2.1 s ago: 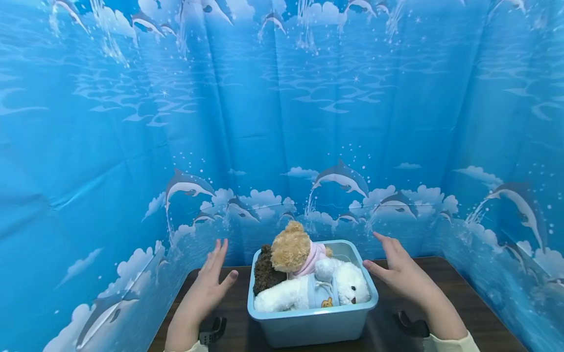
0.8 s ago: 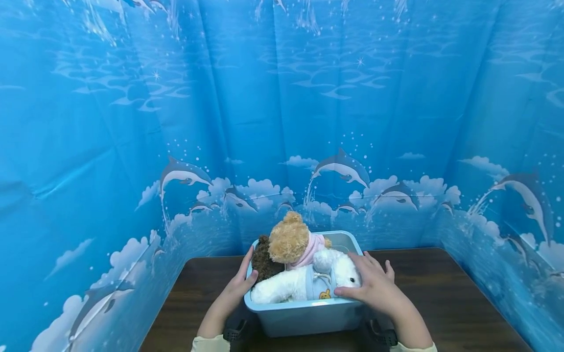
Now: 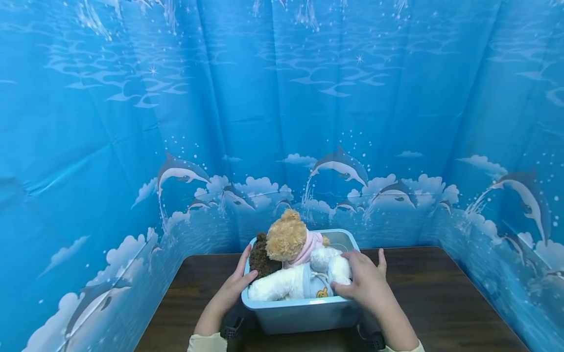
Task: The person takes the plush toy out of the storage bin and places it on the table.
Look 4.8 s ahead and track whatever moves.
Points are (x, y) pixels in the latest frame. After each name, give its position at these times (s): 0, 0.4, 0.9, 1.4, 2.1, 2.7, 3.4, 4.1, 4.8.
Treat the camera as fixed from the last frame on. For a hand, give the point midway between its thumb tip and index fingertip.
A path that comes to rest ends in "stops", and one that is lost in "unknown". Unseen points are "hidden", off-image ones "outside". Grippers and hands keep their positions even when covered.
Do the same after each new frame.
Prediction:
white teddy bear in blue hoodie: (312, 281) (311, 280) (310, 282) (309, 282) (310, 283) (309, 283) (308, 279) (306, 276) (301, 270)
right hand: (330, 269) (326, 266) (321, 272) (322, 264) (341, 258) (334, 265) (322, 263) (321, 271) (312, 262)

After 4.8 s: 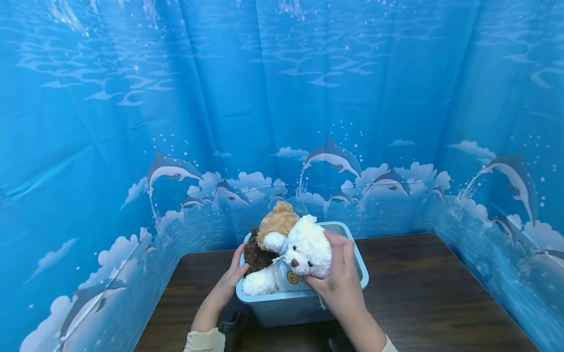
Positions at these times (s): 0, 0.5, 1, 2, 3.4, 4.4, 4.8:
white teddy bear in blue hoodie: (294, 263) (292, 261) (299, 254) (363, 233) (440, 223) (439, 211) (435, 215)
right hand: (306, 254) (303, 256) (319, 253) (395, 236) (477, 224) (468, 194) (462, 198)

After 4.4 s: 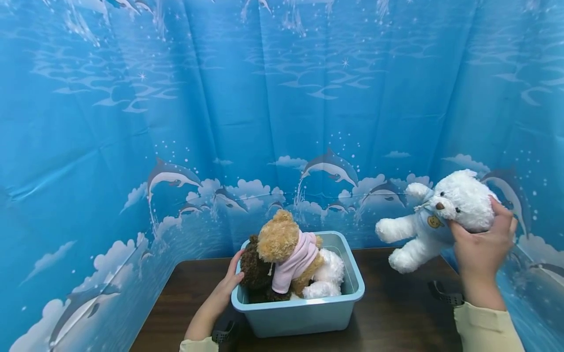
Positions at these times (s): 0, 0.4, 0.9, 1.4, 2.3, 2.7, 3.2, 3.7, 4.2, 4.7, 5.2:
white teddy bear in blue hoodie: (435, 221) (431, 225) (431, 239) (430, 248) (431, 253) (437, 252) (438, 254) (437, 254) (436, 254) stops
right hand: (464, 205) (458, 209) (456, 220) (458, 231) (458, 244) (448, 256) (447, 265) (449, 264) (450, 265) (442, 271) (446, 268)

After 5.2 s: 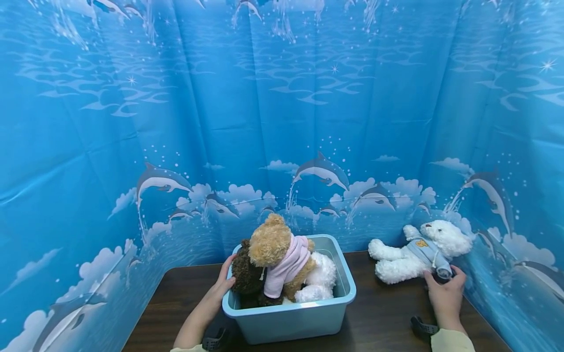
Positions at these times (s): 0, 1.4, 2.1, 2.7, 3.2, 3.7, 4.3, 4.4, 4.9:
right hand: (436, 269) (361, 201) (248, 221) (241, 256) (256, 250) (263, 242) (274, 240) (275, 239) (284, 230)

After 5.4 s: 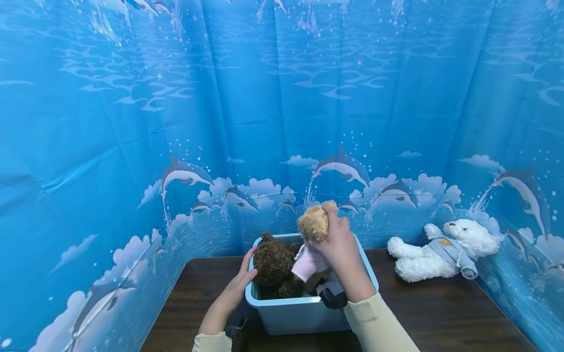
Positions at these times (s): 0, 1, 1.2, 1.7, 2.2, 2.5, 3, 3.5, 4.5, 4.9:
tan teddy bear in pink hoodie: (312, 253) (327, 236) (329, 235) (346, 238) (404, 245) (434, 248) (479, 260) (479, 263) (454, 283) (464, 292)
right hand: (310, 224) (334, 212) (340, 215) (361, 221) (431, 234) (466, 235) (508, 237) (509, 241) (464, 257) (487, 261)

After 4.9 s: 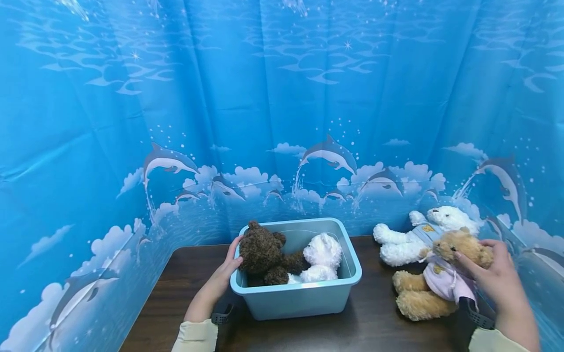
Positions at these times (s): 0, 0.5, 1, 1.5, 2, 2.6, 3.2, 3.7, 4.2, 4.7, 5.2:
tan teddy bear in pink hoodie: (444, 277) (453, 280) (458, 282) (459, 282) (459, 284) (457, 285) (458, 286) (454, 279) stops
right hand: (467, 247) (479, 256) (490, 274) (492, 275) (494, 273) (490, 271) (490, 268) (485, 269) (485, 268) (487, 262) (484, 260)

